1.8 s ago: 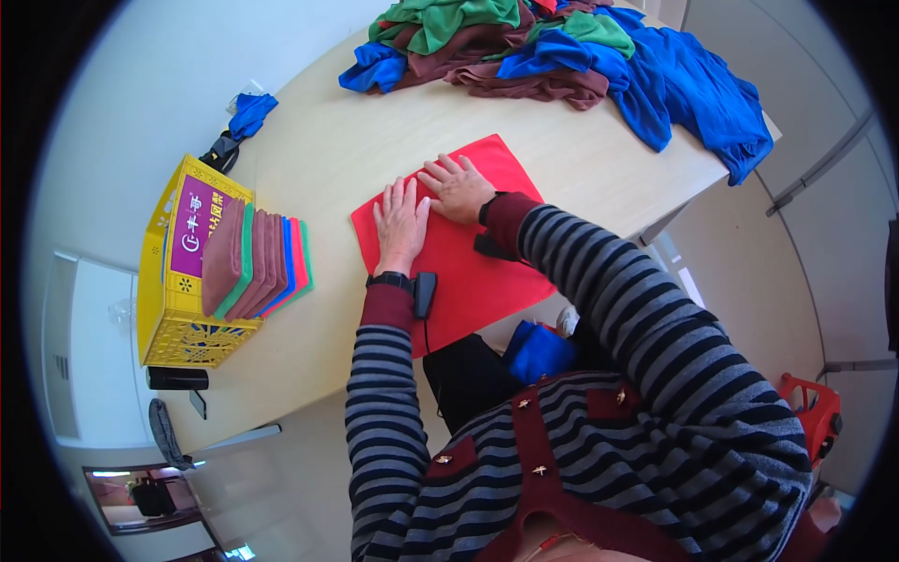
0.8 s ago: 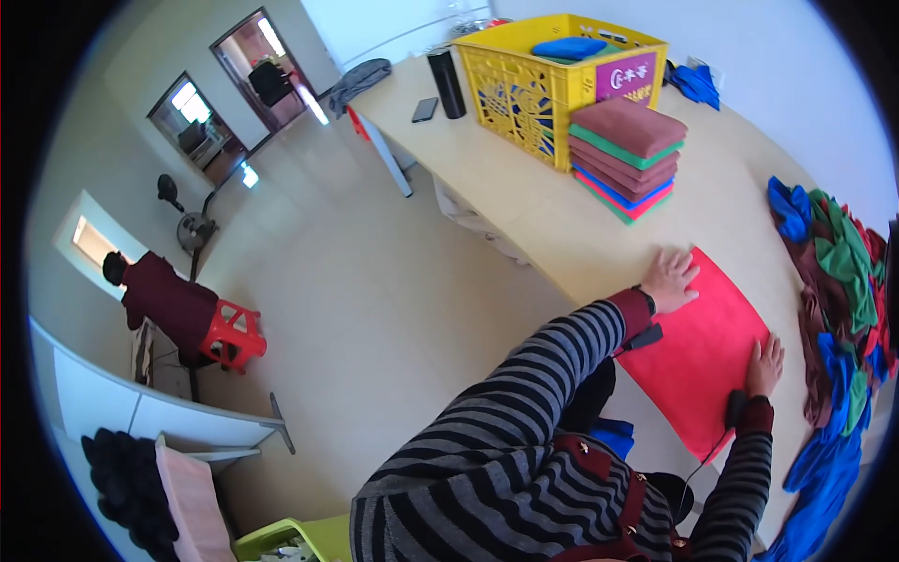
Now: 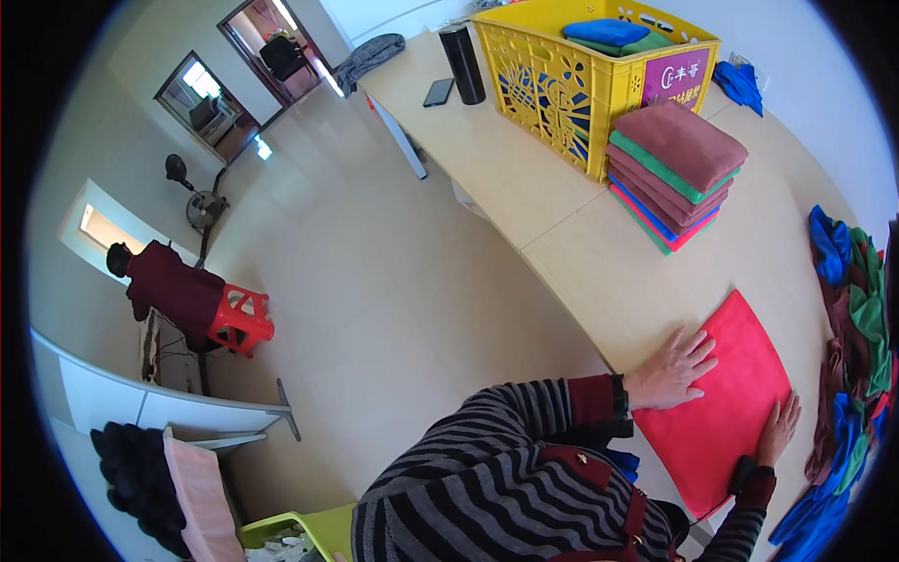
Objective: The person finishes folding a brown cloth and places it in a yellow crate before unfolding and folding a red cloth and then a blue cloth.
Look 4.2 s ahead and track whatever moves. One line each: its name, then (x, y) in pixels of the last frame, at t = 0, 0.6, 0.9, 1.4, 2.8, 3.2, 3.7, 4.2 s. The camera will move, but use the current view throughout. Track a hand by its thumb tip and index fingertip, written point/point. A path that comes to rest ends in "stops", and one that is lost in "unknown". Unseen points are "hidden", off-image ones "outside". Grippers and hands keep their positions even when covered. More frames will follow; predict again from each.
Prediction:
left hand: (700, 396)/(714, 359) (696, 404)/(713, 366) (698, 397)/(714, 360) (697, 391)/(714, 360) (695, 413)/(717, 386) (684, 367)/(698, 334) (720, 384)/(735, 358) (711, 352)/(721, 321)

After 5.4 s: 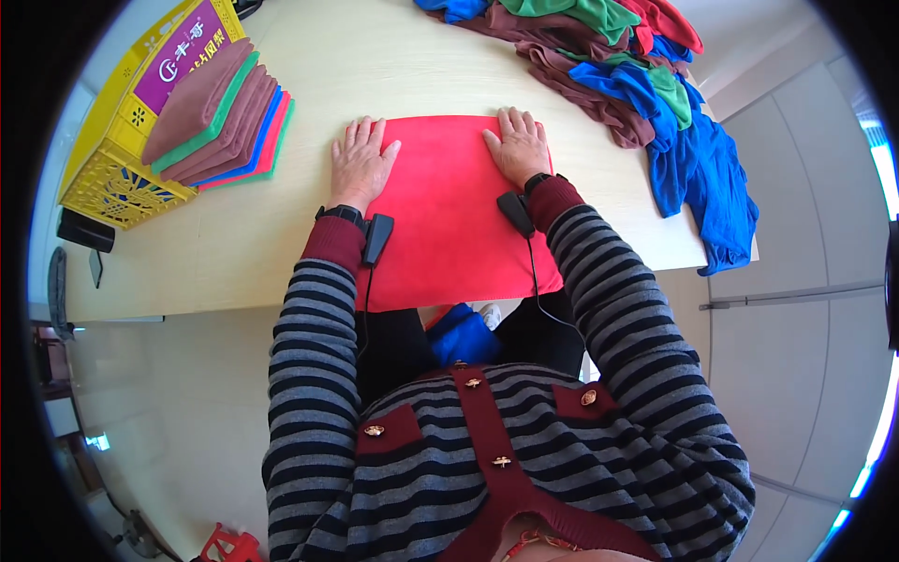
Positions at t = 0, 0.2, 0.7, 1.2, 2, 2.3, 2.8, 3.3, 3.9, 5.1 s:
red cloth: (449, 208) (449, 208) (449, 208) (449, 208) (445, 227) (442, 203) (441, 185) (439, 209) (442, 222) (439, 220)
right hand: (483, 133)/(501, 108) (500, 139)/(519, 114) (529, 187)/(548, 155) (494, 290)/(490, 241) (553, 281)/(539, 262) (554, 217)/(550, 212) (534, 175)/(538, 179) (541, 205)/(546, 202) (546, 217)/(556, 208) (491, 213)/(506, 175)

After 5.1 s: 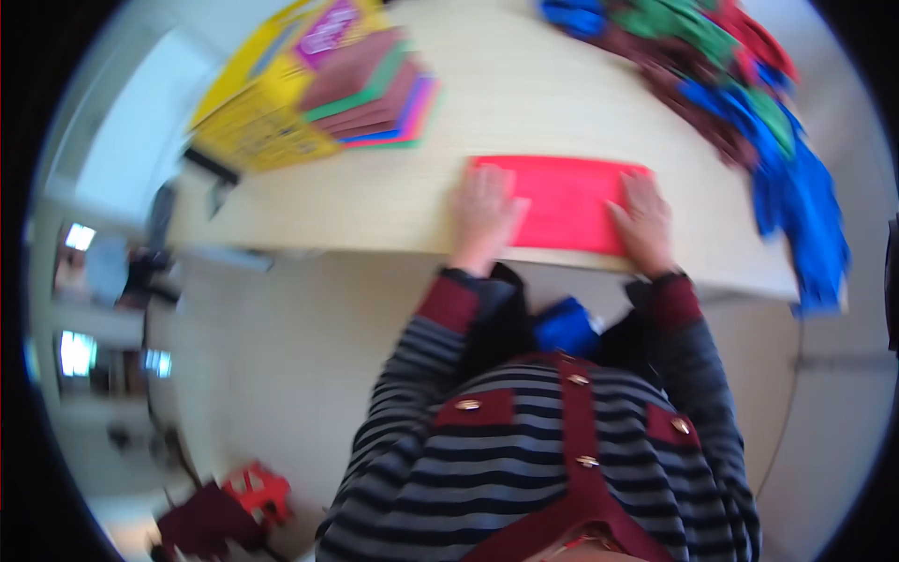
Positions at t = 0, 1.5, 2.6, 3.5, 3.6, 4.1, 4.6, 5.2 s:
left hand: (523, 205)/(504, 172) (512, 179)/(490, 153) (537, 203)/(529, 171) (564, 172)/(557, 167) (563, 170)/(556, 166) (562, 171)/(557, 163) (610, 194)/(615, 174) (622, 205)/(621, 174)
right hand: (612, 206)/(628, 174) (639, 201)/(651, 175) (611, 194)/(622, 166) (638, 178)/(638, 173) (637, 177)/(639, 173) (644, 181)/(647, 170) (653, 188)/(653, 181) (644, 214)/(642, 210)

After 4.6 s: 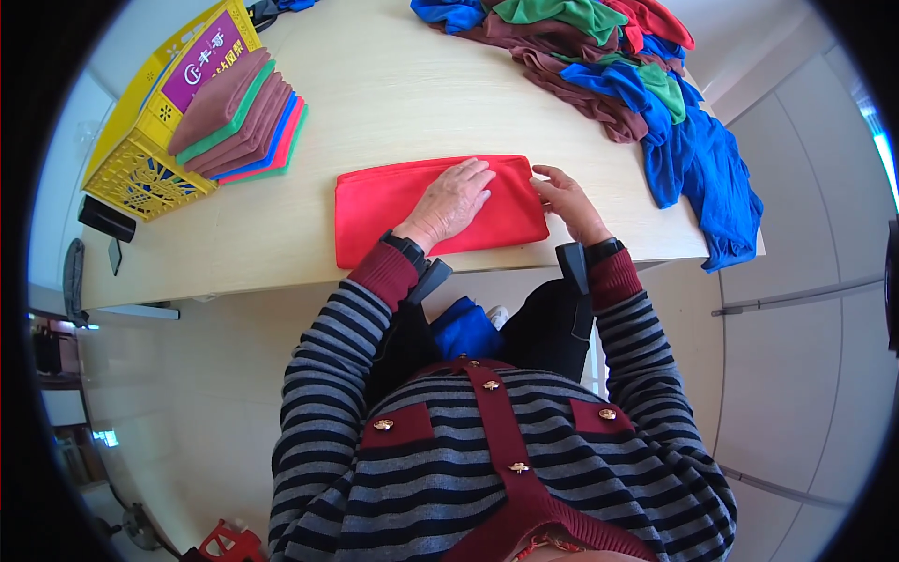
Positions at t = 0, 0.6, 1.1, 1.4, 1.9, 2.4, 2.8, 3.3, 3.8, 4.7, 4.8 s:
left hand: (485, 192)/(488, 171) (499, 201)/(496, 168) (477, 214)/(472, 179) (448, 228)/(442, 194) (413, 213)/(402, 180) (401, 213)/(388, 180) (405, 220)/(395, 188) (370, 212)/(352, 186) (417, 216)/(405, 186) stops
right hand: (532, 178)/(532, 170) (525, 207)/(524, 202) (536, 210)/(543, 195) (536, 208)/(545, 193) (546, 210)/(555, 200) (488, 208)/(492, 183) (480, 201)/(497, 167) (506, 199)/(519, 167) (428, 204)/(427, 170) unknown

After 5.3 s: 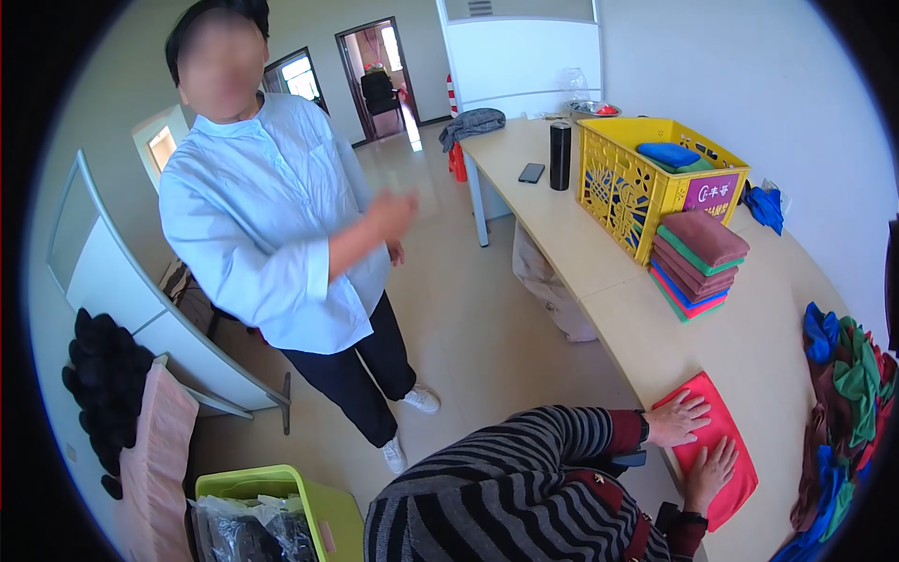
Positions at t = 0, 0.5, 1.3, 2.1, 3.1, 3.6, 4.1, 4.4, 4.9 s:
red cloth: (707, 447) (707, 447) (707, 447) (707, 447) (707, 447) (707, 447) (707, 447) (708, 443) (706, 426)
left hand: (693, 441)/(708, 420) (696, 448)/(711, 427) (709, 439)/(722, 419) (707, 394)/(712, 375) (690, 385)/(700, 367) (690, 406)/(704, 384) (684, 388)/(680, 371) (693, 384)/(694, 381) (696, 362)/(699, 360)
right hand: (709, 452)/(731, 440) (703, 452)/(725, 440) (716, 467)/(739, 456) (733, 484)/(754, 475) (717, 438)/(740, 429) (718, 440)/(740, 434) (740, 463)/(759, 460) (725, 451)/(747, 445) (699, 422)/(719, 414)

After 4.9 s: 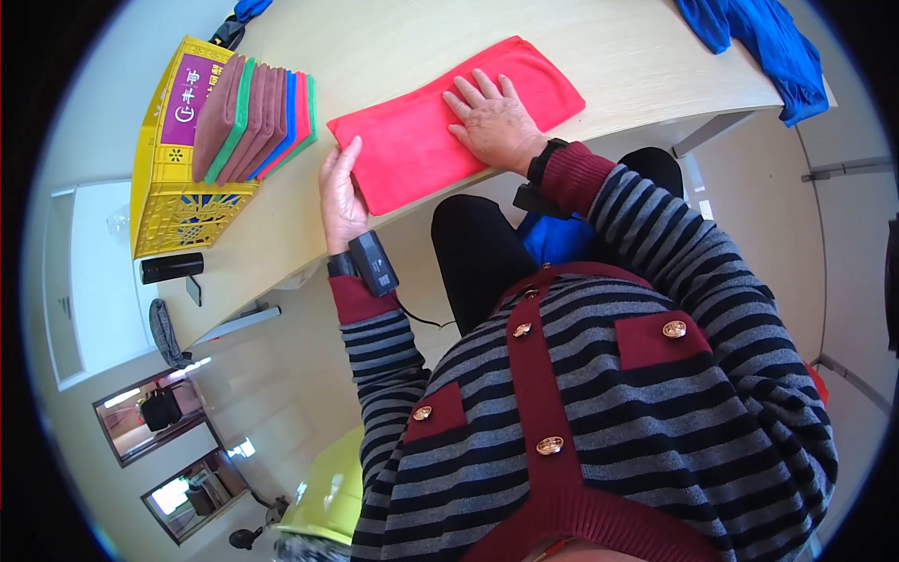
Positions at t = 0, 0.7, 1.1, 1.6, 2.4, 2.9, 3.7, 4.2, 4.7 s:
red cloth: (452, 124) (493, 97) (497, 91) (475, 98) stops
left hand: (356, 139)/(359, 127) (501, 51)/(494, 61) (498, 50)/(490, 72) (475, 110)/(452, 82) (487, 120)/(451, 93) (485, 113)/(450, 88) (498, 122)/(463, 95) (499, 162)/(472, 118) (512, 155)/(497, 123)
right hand: (451, 124)/(449, 90) (487, 184)/(475, 159) (491, 190)/(476, 164) (498, 187)/(485, 159) (473, 92)/(465, 65) (507, 69)/(504, 43) (483, 91)/(473, 61) (494, 96)/(486, 62) (455, 96)/(460, 76)

